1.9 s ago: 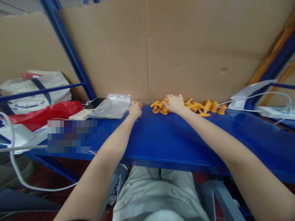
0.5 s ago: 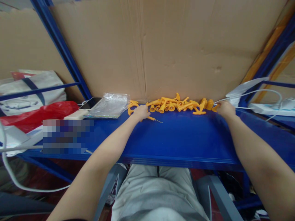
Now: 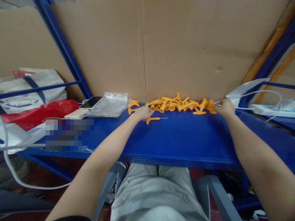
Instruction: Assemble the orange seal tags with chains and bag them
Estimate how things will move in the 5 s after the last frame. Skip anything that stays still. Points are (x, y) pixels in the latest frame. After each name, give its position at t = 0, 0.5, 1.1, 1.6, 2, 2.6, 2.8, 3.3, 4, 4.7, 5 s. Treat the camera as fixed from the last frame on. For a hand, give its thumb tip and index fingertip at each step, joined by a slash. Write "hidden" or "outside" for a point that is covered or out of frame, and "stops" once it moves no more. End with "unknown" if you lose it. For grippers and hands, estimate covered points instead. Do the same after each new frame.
orange T-handle with metal spiral: (153, 120) (158, 119) (159, 109) (158, 108) (158, 108) (159, 109) (159, 110) (158, 109) stops
orange plastic sleeve: (213, 110) (201, 109) (182, 107) (181, 106) (173, 108) (172, 108) (172, 110) (173, 108) stops
left hand: (153, 112)/(148, 118) (155, 119)/(155, 119) (158, 112)/(158, 109) (157, 111)/(156, 108) (158, 110)/(158, 106) (158, 112)/(158, 108) (158, 112)/(158, 109) (161, 111)/(158, 109) stops

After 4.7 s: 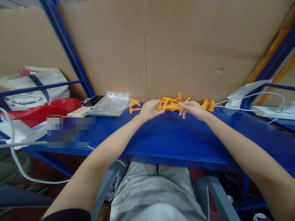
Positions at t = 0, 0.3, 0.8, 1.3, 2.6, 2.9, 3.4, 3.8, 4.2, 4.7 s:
orange T-handle with metal spiral: (160, 107) (160, 107) (160, 107) (175, 93) (179, 97) stops
orange plastic sleeve: (174, 107) (174, 107) (174, 107) (182, 95) (175, 101) (175, 101) (175, 101) (175, 101) (175, 101) hidden
orange T-handle with metal spiral: (133, 110) (133, 110) (133, 110) (135, 108) (146, 113) (149, 114) (158, 116) (156, 117) (158, 108) (159, 107)
orange plastic sleeve: (211, 106) (211, 106) (211, 106) (211, 106) (211, 106) (211, 106) (212, 110) (215, 109) (201, 100) (180, 107)
left hand: (163, 109)/(160, 106) (162, 109)/(159, 107) (163, 110)/(160, 106) (141, 111)/(142, 107) (145, 114)/(149, 114) (149, 115)/(153, 116) (161, 117)/(164, 116) (150, 119)/(155, 116) (156, 111)/(157, 106) (156, 110)/(156, 105)
right hand: (176, 103)/(178, 110) (176, 105)/(175, 108) (175, 102)/(178, 108) (183, 92)/(188, 94) (181, 94)/(180, 92) (211, 101)/(211, 99) (212, 108)/(216, 104) (210, 112)/(213, 111) (201, 104)/(201, 99) (179, 109)/(177, 105)

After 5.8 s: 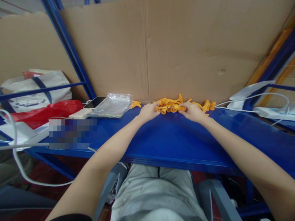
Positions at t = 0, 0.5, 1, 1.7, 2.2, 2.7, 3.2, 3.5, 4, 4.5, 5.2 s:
orange plastic sleeve: (181, 108) (175, 108) stops
left hand: (157, 111)/(157, 106) (159, 108)/(160, 103) (160, 112)/(160, 110) (160, 111)/(159, 107) (162, 111)/(159, 107) (163, 111)/(161, 107) stops
right hand: (179, 110)/(177, 106) (174, 111)/(172, 108) (176, 113)/(177, 107) (175, 108)/(175, 111) (177, 102)/(178, 115) (179, 100)/(179, 113) (177, 102)/(180, 114) (177, 111)/(177, 109) (178, 101)/(178, 115) (176, 108)/(178, 111) (175, 105)/(178, 111)

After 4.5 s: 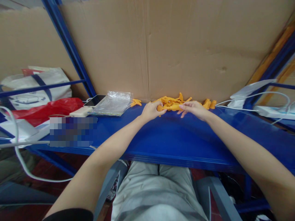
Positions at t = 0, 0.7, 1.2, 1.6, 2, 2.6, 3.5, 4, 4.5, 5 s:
orange T-handle with metal spiral: (161, 108) (161, 108) (168, 105) (172, 104) (172, 104) (171, 89) (162, 97) stops
orange plastic sleeve: (175, 107) (175, 108) (182, 103) (185, 102) (185, 102) (182, 92) hidden hidden hidden hidden
orange T-handle with metal spiral: (136, 103) (136, 103) (136, 103) (136, 103) (142, 106) (143, 106) (145, 109) stops
left hand: (165, 110)/(162, 107) (164, 111)/(162, 107) (158, 106)/(159, 98) (134, 109)/(133, 105) (136, 110)/(138, 109) (139, 105)/(140, 105) (146, 106)/(145, 107) (147, 111)/(145, 112) stops
right hand: (176, 106)/(178, 110) (175, 103)/(178, 110) (183, 98)/(183, 102) (186, 98)/(188, 100) (186, 97)/(188, 100) (176, 95)/(182, 91) (165, 104)/(165, 102) (190, 98)/(189, 95) unknown

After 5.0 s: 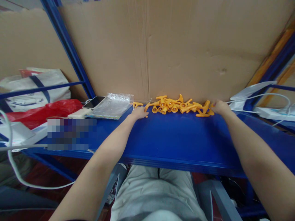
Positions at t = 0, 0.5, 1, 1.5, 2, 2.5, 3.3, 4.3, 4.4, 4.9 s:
orange T-handle with metal spiral: (146, 110) (146, 109) (147, 109) (147, 109) (155, 106) (155, 106) (156, 108) (160, 109) stops
orange plastic sleeve: (212, 111) (213, 113) (211, 107) (209, 101) (180, 106) (180, 107) (181, 106) (177, 109) stops
left hand: (147, 113)/(145, 113) (148, 113)/(145, 113) (148, 113)/(145, 113) (147, 109)/(146, 109) (155, 108)/(155, 106) (156, 108)/(155, 107) (156, 109)/(156, 107) (163, 110)/(161, 108) stops
right hand: (212, 108)/(212, 105) (209, 113)/(211, 112) unknown

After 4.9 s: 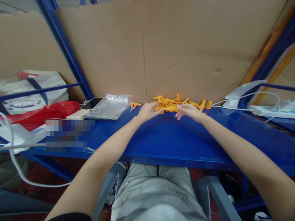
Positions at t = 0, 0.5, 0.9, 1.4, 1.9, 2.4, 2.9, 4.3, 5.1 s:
orange T-handle with metal spiral: (157, 109) (158, 108) (158, 108) (157, 108) (158, 108) (158, 108) (157, 108) (178, 96) (173, 100)
orange plastic sleeve: (172, 109) (173, 107) (174, 108) (172, 107) (172, 107) (174, 107) (171, 106) (186, 99) (178, 106)
orange T-handle with metal spiral: (135, 105) (135, 105) (135, 105) (135, 105) (135, 105) (135, 105) (135, 105) (136, 105) (141, 109)
left hand: (161, 110)/(158, 108) (162, 109)/(158, 108) (162, 109)/(159, 107) (161, 108)/(158, 106) (162, 108)/(158, 106) (163, 109)/(160, 105) (161, 108)/(158, 106) (138, 111)/(138, 110) (145, 112)/(144, 111)
right hand: (174, 104)/(177, 111) (177, 100)/(174, 110) (176, 101)/(177, 112) (173, 106)/(177, 108) (173, 103)/(175, 109) (175, 99)/(177, 112) (174, 105)/(173, 107) (183, 102)/(182, 96) (176, 108)/(174, 103)

